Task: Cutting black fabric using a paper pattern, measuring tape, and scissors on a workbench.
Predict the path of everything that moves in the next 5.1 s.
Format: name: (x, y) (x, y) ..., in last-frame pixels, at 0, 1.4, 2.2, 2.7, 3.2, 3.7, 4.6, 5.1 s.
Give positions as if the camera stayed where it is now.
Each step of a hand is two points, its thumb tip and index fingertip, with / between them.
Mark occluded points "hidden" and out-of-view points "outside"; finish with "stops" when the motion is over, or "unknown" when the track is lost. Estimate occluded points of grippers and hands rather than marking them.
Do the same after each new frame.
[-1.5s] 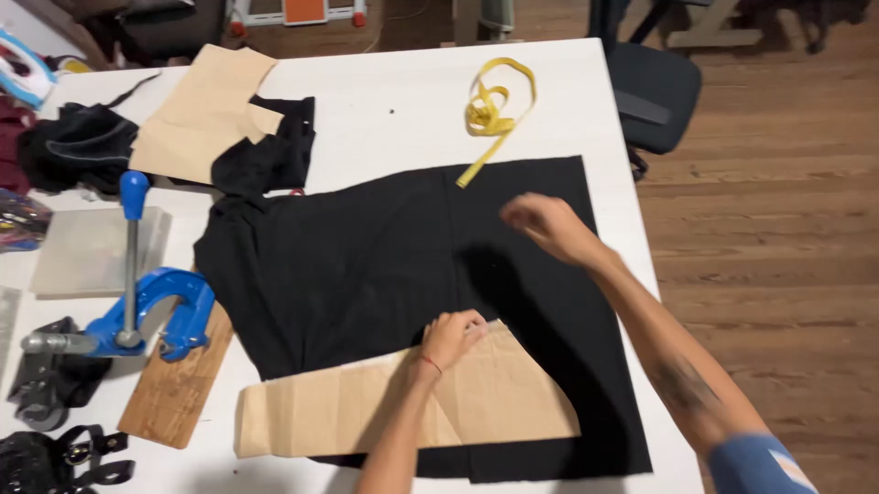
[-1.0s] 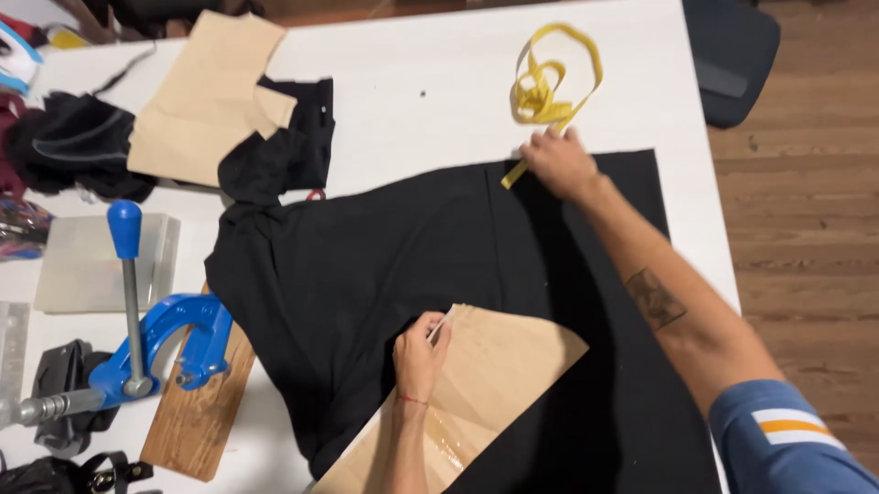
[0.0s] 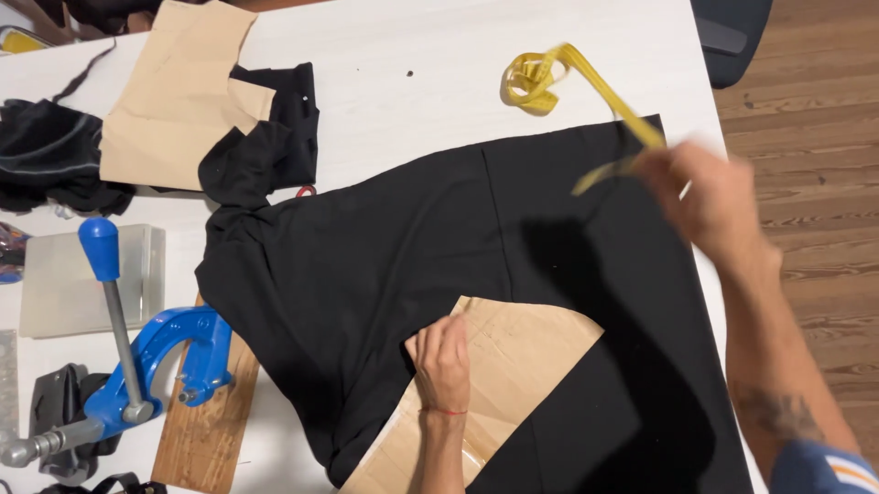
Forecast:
long brown paper sleeve pattern: (467, 398) (476, 411) (476, 411) (476, 411) (476, 411) (474, 407) (505, 489) (688, 353)
yellow measuring tape: (556, 85) (582, 162) (575, 178) (571, 179) (572, 174) (578, 166) (517, 118) (517, 118)
left hand: (462, 325)/(461, 314) (476, 319)/(479, 305) (490, 319)/(483, 296) (491, 320)/(484, 297) (480, 318)/(462, 293) (473, 319)/(464, 306) outside (684, 478)/(649, 424)
right hand: (649, 165)/(652, 159) (555, 329)/(544, 318) (622, 340)/(610, 320) (611, 335)/(621, 337) (647, 297)/(650, 269) (700, 223)/(700, 197) (636, 492)/(621, 467) (735, 431)/(718, 403)

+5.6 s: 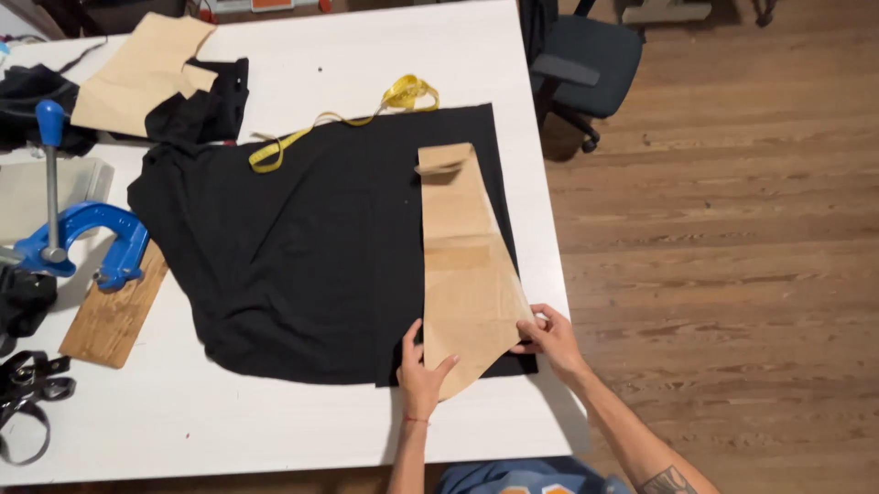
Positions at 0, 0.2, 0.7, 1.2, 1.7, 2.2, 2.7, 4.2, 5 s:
long brown paper sleeve pattern: (464, 268) (462, 269) (485, 291) (492, 198) (473, 188) (476, 190) (478, 187) (475, 180) (481, 180)
left hand: (458, 361)/(419, 321) (499, 379)/(454, 326) (476, 350)/(479, 333) (482, 294)/(475, 299) (481, 287)/(447, 297) (492, 319)/(473, 327) (503, 322)/(487, 333) (501, 306)/(482, 318) (512, 191)/(471, 198)
right hand: (522, 320)/(520, 314) (515, 320)/(517, 318) (528, 255)/(497, 275) (500, 84)/(490, 75) (475, 88)/(476, 87) (480, 91)/(481, 79) (475, 75)/(479, 72) (480, 79)/(482, 69) (482, 161)/(450, 141)

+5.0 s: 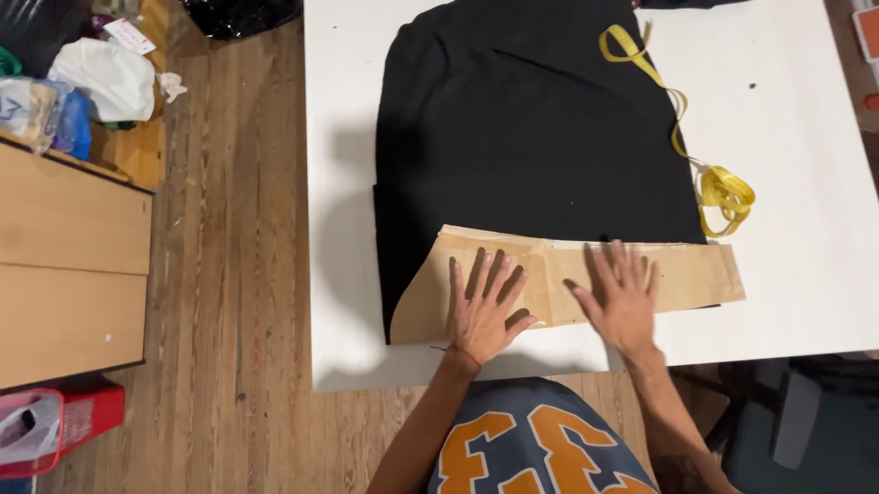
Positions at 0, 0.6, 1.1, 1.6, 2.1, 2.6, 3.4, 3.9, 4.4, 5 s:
long brown paper sleeve pattern: (552, 284) (559, 285) (559, 285) (568, 281) (566, 274) (555, 272) (554, 273) (535, 77) (528, 99) (528, 99)
yellow measuring tape: (717, 185) (717, 185) (717, 185) (717, 185) (739, 154) (820, 70) (739, 150) stops
large black fabric: (529, 144) (529, 144) (529, 144) (529, 144) (529, 144) (529, 144) (529, 144) (529, 144) (529, 144) (565, 173)
left hand: (536, 320)/(523, 270) (525, 308)/(501, 258) (398, 305)/(377, 288) (438, 290)/(420, 273) (434, 279)/(423, 272) (424, 273)/(415, 267) (416, 281)/(409, 273) (388, 104)/(372, 90) (427, 304)/(398, 286) (409, 288)/(403, 286)
right hand: (579, 285)/(605, 245) (593, 290)/(622, 249) (724, 287)/(767, 280) (713, 281)/(740, 278) (754, 161)/(759, 149) (833, 68)/(836, 45) (713, 267)/(725, 261) (711, 55)/(720, 60) (715, 276)/(751, 255) (721, 256)/(740, 260)

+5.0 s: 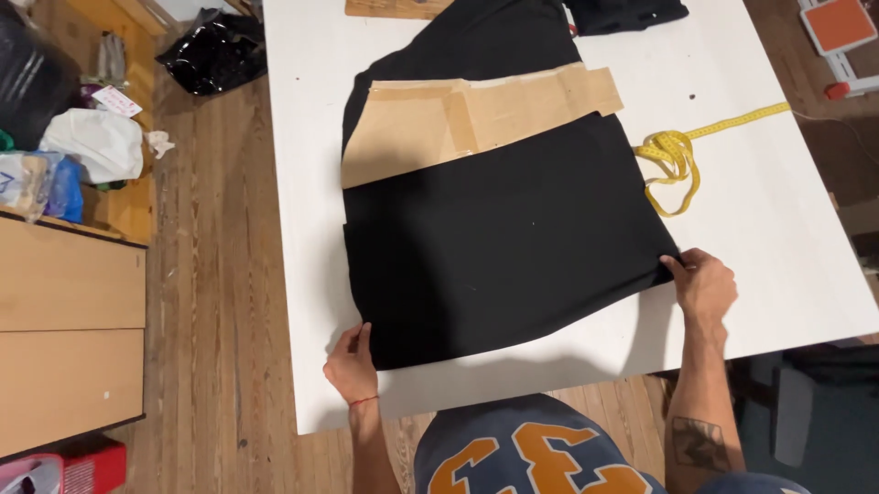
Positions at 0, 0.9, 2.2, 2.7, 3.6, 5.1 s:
long brown paper sleeve pattern: (474, 119) (474, 119) (474, 119) (474, 119) (477, 144) (542, 350)
large black fabric: (494, 199) (495, 207) (499, 233) (493, 237) (493, 226) (493, 226)
left hand: (363, 326)/(359, 324) (366, 352)/(361, 348) (363, 446)/(352, 441) (427, 358)/(405, 327) (371, 207)/(345, 185) (379, 428)/(375, 419)
right hand: (664, 261)/(682, 262) (678, 276)/(681, 280) (702, 359)/(700, 354) (605, 284)/(612, 259) (575, 217)/(568, 209) (691, 329)/(697, 319)

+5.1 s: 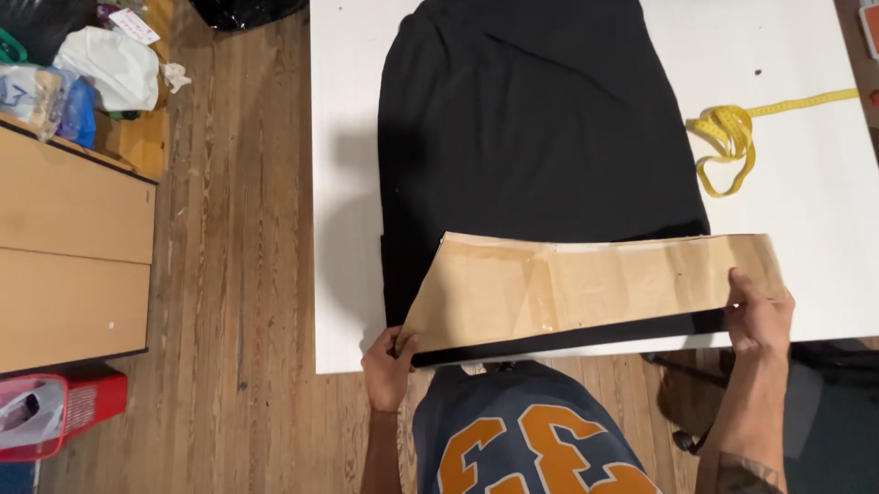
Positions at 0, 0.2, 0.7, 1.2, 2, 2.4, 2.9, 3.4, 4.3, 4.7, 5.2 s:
long brown paper sleeve pattern: (577, 285) (575, 293) (575, 302) (567, 304) (567, 307) (555, 304) (555, 304) (542, 304) (553, 299) (560, 294) (558, 289)
left hand: (415, 337)/(410, 329) (411, 343)/(402, 328) (410, 353)/(401, 343) (412, 359)/(393, 340) (538, 358)/(528, 302) (529, 352)/(522, 302) (445, 316)/(438, 300) (381, 349)/(368, 343) (394, 356)/(386, 348) (392, 352)/(385, 349) (394, 361)/(398, 340)
right hand: (735, 273)/(740, 266) (727, 286)/(739, 280) (738, 296)/(751, 294) (726, 306)/(758, 289) (580, 282)/(602, 238) (572, 298)/(597, 251) (572, 312)/(603, 264) (431, 345)/(420, 323) (413, 366)/(402, 331) (431, 371)/(404, 347) (443, 351)/(417, 332)

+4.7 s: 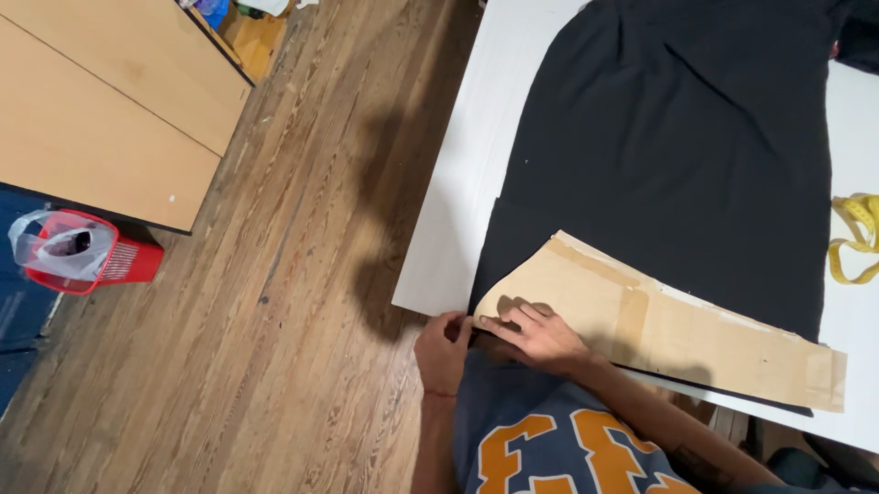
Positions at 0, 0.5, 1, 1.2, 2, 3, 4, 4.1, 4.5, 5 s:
large black fabric: (673, 176) (673, 176) (673, 176) (673, 176) (673, 176) (668, 111) (651, 129) (646, 129) (637, 136) (676, 129)
left hand: (469, 320)/(461, 315) (469, 329)/(480, 310) (510, 339)/(506, 304) (552, 325)/(544, 282) (694, 219)/(689, 173) outside (839, 42)/(811, 15) (824, 31)/(798, 26) outside/(766, 2) outside
right hand: (503, 352)/(484, 319) (520, 337)/(503, 309) (539, 339)/(538, 294) (582, 316)/(603, 267) (845, 154)/(854, 142) outside outside outside outside outside

